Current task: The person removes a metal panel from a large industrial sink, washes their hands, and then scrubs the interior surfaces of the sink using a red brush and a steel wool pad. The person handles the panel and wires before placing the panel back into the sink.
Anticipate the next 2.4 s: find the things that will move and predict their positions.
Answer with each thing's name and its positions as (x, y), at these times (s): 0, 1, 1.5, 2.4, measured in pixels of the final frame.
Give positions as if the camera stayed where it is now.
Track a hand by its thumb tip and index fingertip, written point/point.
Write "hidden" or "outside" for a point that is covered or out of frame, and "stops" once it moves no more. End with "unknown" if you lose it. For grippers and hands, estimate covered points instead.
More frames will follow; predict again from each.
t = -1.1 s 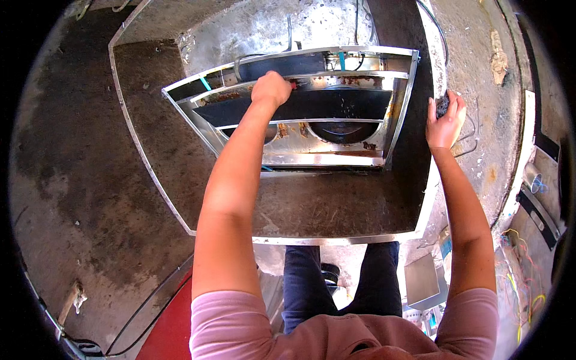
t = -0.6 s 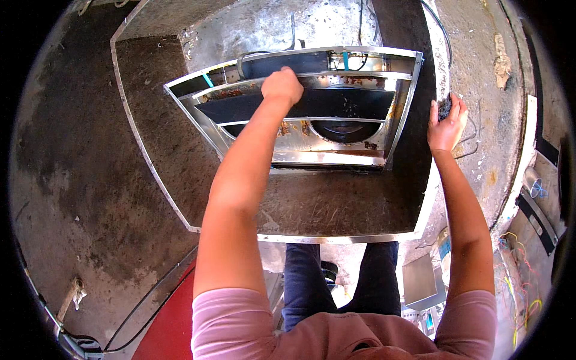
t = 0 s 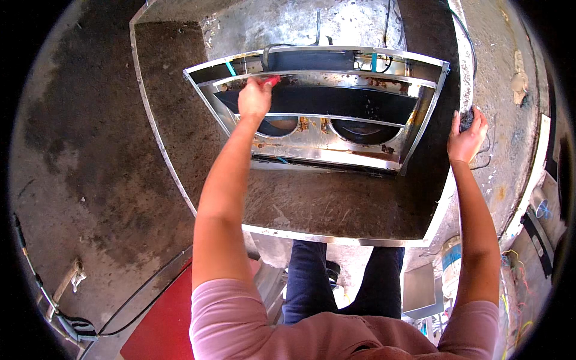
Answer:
red brush: (272, 81) (278, 83) (259, 83) (257, 82)
left hand: (268, 83)/(259, 83) (272, 77)/(262, 79) (254, 80)/(248, 80) (251, 82)/(249, 84)

